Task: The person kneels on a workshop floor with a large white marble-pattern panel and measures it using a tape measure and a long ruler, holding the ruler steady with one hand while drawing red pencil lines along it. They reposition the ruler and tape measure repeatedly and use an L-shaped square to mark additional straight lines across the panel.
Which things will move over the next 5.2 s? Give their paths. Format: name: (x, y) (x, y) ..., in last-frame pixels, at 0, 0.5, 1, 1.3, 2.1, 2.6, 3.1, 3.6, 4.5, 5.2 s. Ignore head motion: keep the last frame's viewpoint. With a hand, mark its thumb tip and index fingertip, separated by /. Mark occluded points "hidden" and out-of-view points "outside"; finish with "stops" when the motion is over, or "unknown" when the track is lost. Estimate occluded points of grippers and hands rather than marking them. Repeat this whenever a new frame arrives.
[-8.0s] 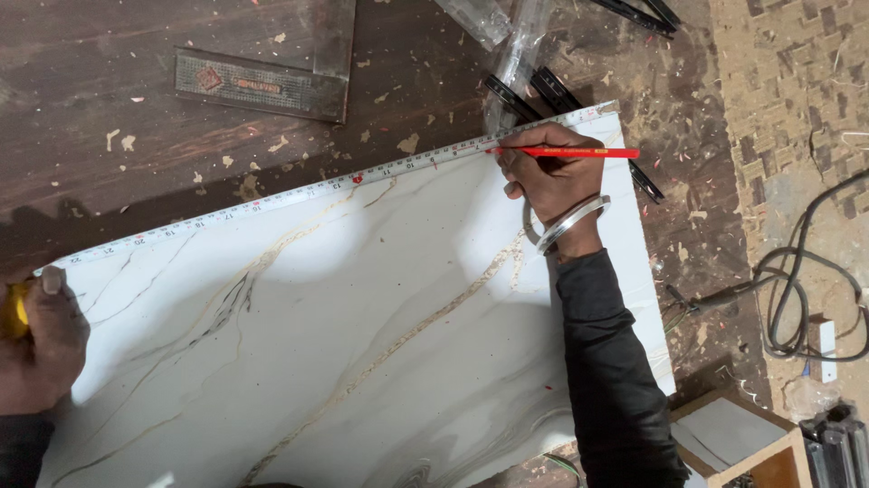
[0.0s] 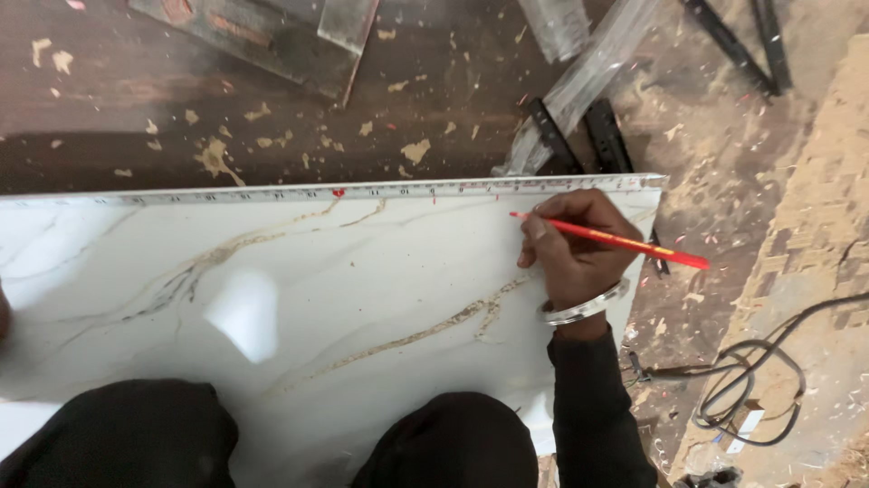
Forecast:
red pencil: (611, 240) (594, 209) (437, 283) (359, 361) outside (380, 473) (622, 293) (589, 229) (578, 232) (589, 225)
yellow tape measure: hidden outside (2, 190) outside outside outside outside outside outside outside
right hand: (538, 216)/(546, 215) (535, 190)/(532, 185) (388, 262)/(382, 259) (299, 331)/(300, 315) outside (314, 433)/(321, 413) (567, 255)/(558, 240) (529, 203)/(529, 197) (526, 200)/(520, 199) (532, 192)/(526, 205)

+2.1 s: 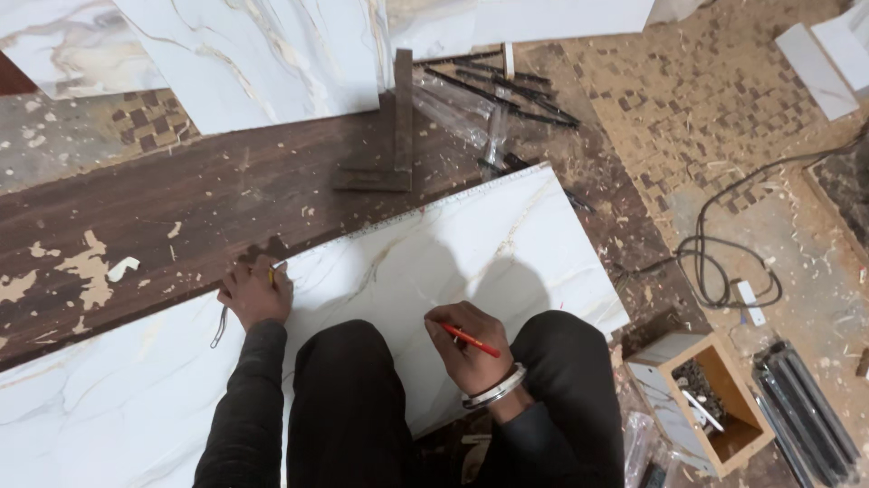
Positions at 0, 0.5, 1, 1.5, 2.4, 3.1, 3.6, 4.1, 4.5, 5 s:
red pencil: (467, 338) (493, 313) (569, 217) (542, 209) (535, 208) (538, 202) (538, 198) stops
yellow tape measure: (272, 277) (258, 279) (252, 296) (246, 325) (238, 329) (235, 333) (234, 335) (233, 334) (236, 332) (240, 332)
left hand: (290, 247)/(276, 238) (287, 259)/(271, 257) (279, 281)/(267, 286) (251, 317)/(243, 315) (247, 314)/(237, 315) (243, 323)/(236, 319) (239, 326)/(236, 322) (239, 324)/(236, 321) (245, 320)/(237, 315) (245, 321)/(234, 322)
right hand: (430, 321)/(429, 316) (453, 301)/(452, 298) (534, 216)/(527, 214) (508, 214)/(507, 212) (504, 207)/(502, 211) (505, 203)/(506, 212) (503, 200)/(507, 213) (501, 201)/(505, 212) (502, 202)/(506, 213) (507, 195)/(510, 213)

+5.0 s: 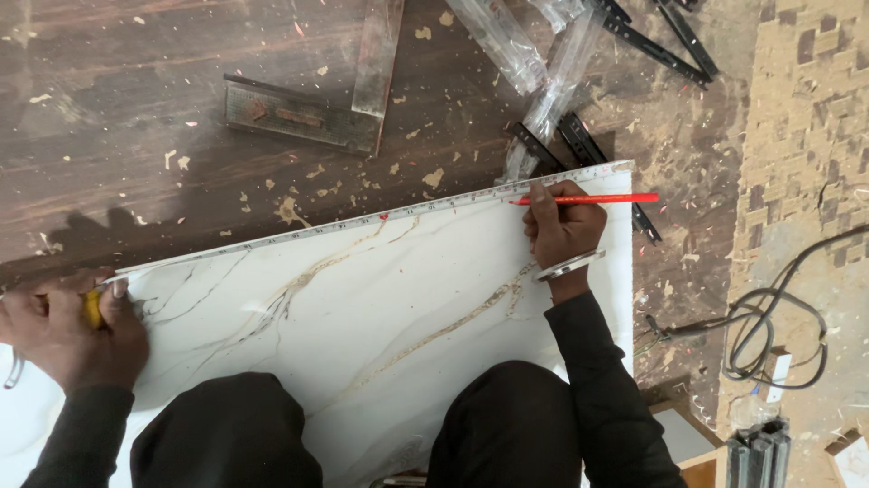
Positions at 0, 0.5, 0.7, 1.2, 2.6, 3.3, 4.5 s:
red pencil: (587, 199) (580, 201) (575, 204) (583, 199) (590, 187) (533, 284) (443, 236)
yellow tape measure: (92, 308) (84, 311) (83, 311) (89, 306) (103, 290) (87, 275) (86, 291)
left hand: (101, 292)/(84, 289) (102, 283)/(86, 286) (101, 286)/(93, 282) (97, 288)/(80, 289) (132, 268)/(124, 268) (125, 258)/(110, 254) (121, 282)/(117, 275)
right hand: (539, 184)/(534, 208) (529, 185)/(527, 203) (525, 190)/(523, 197) (531, 185)/(529, 201) (544, 178)/(537, 191) (472, 276)/(472, 279) (393, 223)/(397, 219)

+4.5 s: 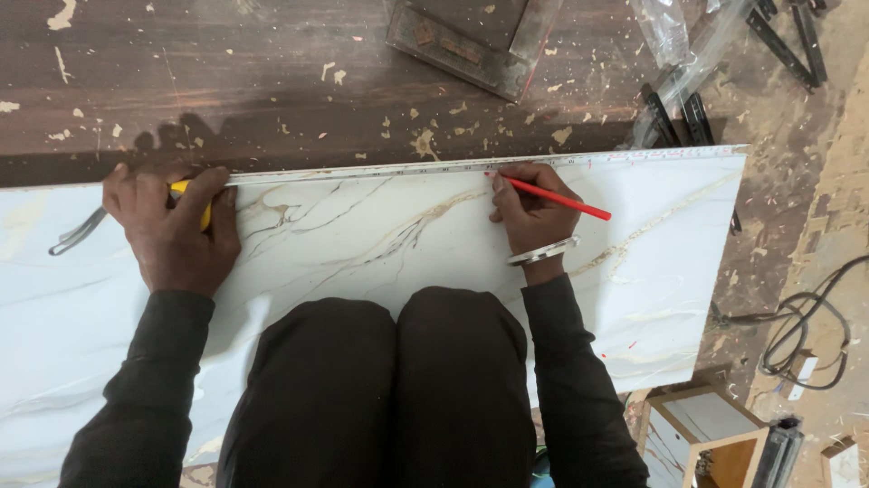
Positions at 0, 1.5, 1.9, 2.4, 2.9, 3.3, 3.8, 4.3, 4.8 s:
red pencil: (550, 195) (566, 202) (533, 199) (491, 204) (481, 193) (484, 194) (485, 193) (483, 193) (542, 205)
yellow tape measure: (191, 199) (194, 198) (204, 190) (210, 192) (215, 194) (217, 194) (216, 194) (214, 195) (209, 199)
left hand: (223, 197)/(223, 188) (229, 189)/(226, 181) (238, 184)/(233, 177) (245, 190)/(237, 176) (249, 195)/(240, 184) (247, 197)/(239, 183) (246, 193)/(241, 177) (244, 195)/(238, 182) (239, 195)/(236, 187)
right hand: (501, 177)/(505, 174) (517, 184)/(520, 180) (487, 188)/(486, 186) (447, 186)/(447, 178) (434, 179)/(435, 173) (436, 179)/(437, 172) (434, 179)/(435, 172) (435, 179)/(436, 173) (495, 185)/(492, 181)

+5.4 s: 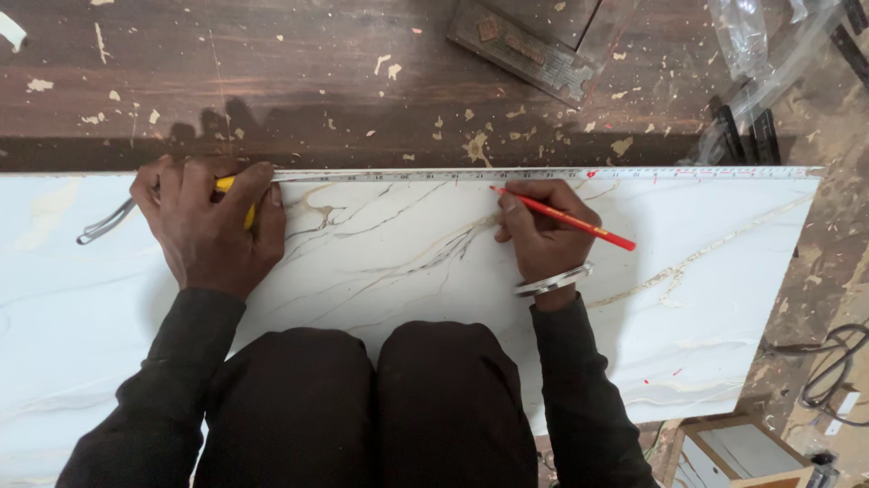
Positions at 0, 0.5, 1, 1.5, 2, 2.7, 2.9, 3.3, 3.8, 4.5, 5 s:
red pencil: (563, 218) (612, 227) (621, 227) (575, 220) (613, 233) (620, 230) (614, 226) (604, 229) (580, 225) stops
yellow tape measure: (236, 194) (233, 197) (227, 196) (225, 197) stops
left hand: (264, 194)/(265, 184) (259, 196)/(261, 187) (255, 196)/(255, 189) (254, 196)/(253, 186) (253, 196)/(253, 184) (245, 196)/(248, 186) (246, 196)/(249, 185) stops
right hand: (513, 196)/(513, 188) (564, 200)/(562, 196) (571, 198)/(569, 197) (523, 194)/(528, 186) (567, 200)/(568, 195) (573, 192)/(574, 194) (566, 193)/(568, 191) (556, 196)/(559, 192) (529, 198)/(533, 191) (523, 194)/(526, 184) (523, 194)/(525, 186)

